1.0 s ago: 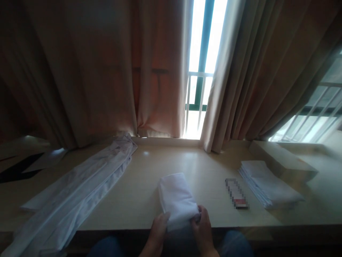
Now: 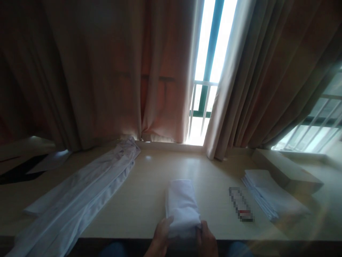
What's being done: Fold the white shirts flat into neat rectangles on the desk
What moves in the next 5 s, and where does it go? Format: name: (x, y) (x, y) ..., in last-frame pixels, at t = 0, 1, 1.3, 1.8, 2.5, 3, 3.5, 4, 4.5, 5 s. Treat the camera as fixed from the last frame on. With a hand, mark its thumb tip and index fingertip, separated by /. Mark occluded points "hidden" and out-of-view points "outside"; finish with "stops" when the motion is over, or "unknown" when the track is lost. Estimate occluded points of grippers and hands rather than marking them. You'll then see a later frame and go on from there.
left hand: (174, 214)/(175, 216) (167, 215)/(166, 211) (185, 215)/(182, 200) (187, 230)/(183, 203) (178, 182)/(176, 183) (179, 174)/(177, 176) (183, 217)/(182, 200) (180, 224)/(174, 203) stops
right hand: (199, 226)/(198, 227) (197, 222)/(197, 218) (189, 196)/(190, 186) (185, 192)/(192, 184) (199, 192)/(202, 188) (199, 191)/(201, 189) (198, 192)/(200, 187) (170, 200)/(169, 192) (166, 191)/(168, 182) (169, 184)/(172, 176)

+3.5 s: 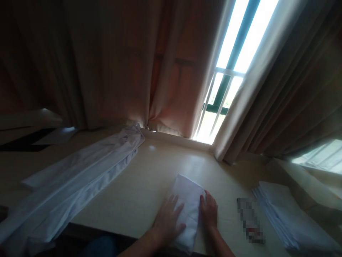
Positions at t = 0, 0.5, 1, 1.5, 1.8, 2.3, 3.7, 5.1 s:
folded white shirt: (183, 212) (178, 210) (179, 211) (180, 213) (182, 209) (180, 209) (185, 207) (188, 206)
left hand: (183, 223)/(184, 203) (178, 230)/(175, 206) (178, 233)/(173, 205) (179, 230)/(175, 205) (181, 226)/(178, 204) (184, 225)/(177, 203) (184, 195)/(178, 180) (192, 225)/(192, 204)
right hand: (203, 197)/(205, 191) (170, 201)/(170, 191) (167, 189)/(171, 179) (171, 183)/(176, 173) (182, 205)/(189, 193) (178, 187)/(185, 179) (189, 201)/(196, 191) (211, 233)/(210, 217)

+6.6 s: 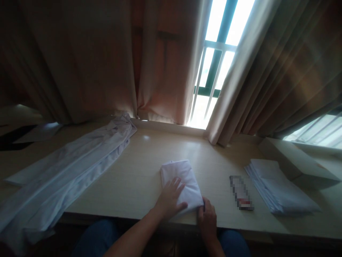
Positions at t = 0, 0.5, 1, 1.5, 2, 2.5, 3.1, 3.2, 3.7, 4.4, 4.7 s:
folded white shirt: (181, 187) (181, 188) (180, 187) (180, 187) (178, 187) (178, 187) (178, 189) (177, 189) (175, 188) (169, 193) (169, 192)
right hand: (202, 206)/(201, 198) (203, 206)/(202, 200) (202, 206)/(201, 201) (203, 206)/(201, 200) (183, 191)/(189, 179) (184, 193)/(188, 181) (179, 194)/(188, 179) (179, 194)/(188, 179) (178, 193)/(185, 177) (166, 182)/(168, 172) (167, 188)/(170, 176)

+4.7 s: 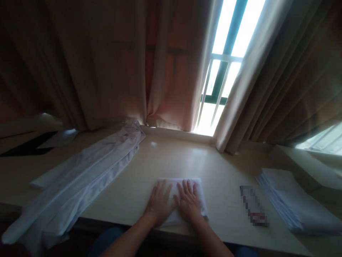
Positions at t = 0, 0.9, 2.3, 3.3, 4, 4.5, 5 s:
folded white shirt: (179, 201) (180, 195) (183, 218) (192, 212) (192, 209) stops
left hand: (174, 202)/(172, 186) (176, 197)/(173, 180) (172, 245)/(177, 216) (169, 183)/(169, 189) (175, 188)/(173, 192) (185, 200)/(184, 194) (191, 212)/(189, 192)
right hand: (177, 196)/(180, 184) (186, 194)/(196, 182) (202, 241)/(198, 216) (214, 193)/(216, 189) (219, 196)/(219, 200) (220, 197)/(221, 196) (216, 195)/(217, 191)

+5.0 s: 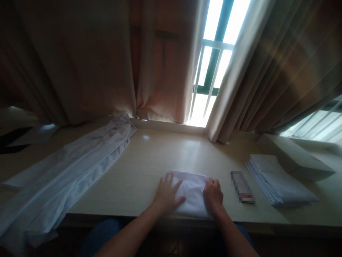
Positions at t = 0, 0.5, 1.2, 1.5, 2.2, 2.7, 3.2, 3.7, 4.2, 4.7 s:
folded white shirt: (187, 194) (187, 192) (184, 190) (183, 191) (183, 191) (180, 192) (182, 194) (187, 192) stops
left hand: (184, 198)/(182, 180) (182, 190)/(182, 179) (181, 184)/(174, 170) (180, 185)/(170, 172) (179, 183)/(171, 171) (165, 185)/(164, 174) (171, 194)/(170, 180) (170, 194)/(167, 179) stops
right hand: (208, 181)/(209, 177) (187, 186)/(194, 176) (190, 182)/(202, 173) (191, 184)/(202, 173) (192, 185)/(202, 174) (192, 186)/(200, 174) (192, 196)/(195, 183) (209, 183)/(211, 176) (202, 181)/(209, 175) (204, 185)/(202, 188)

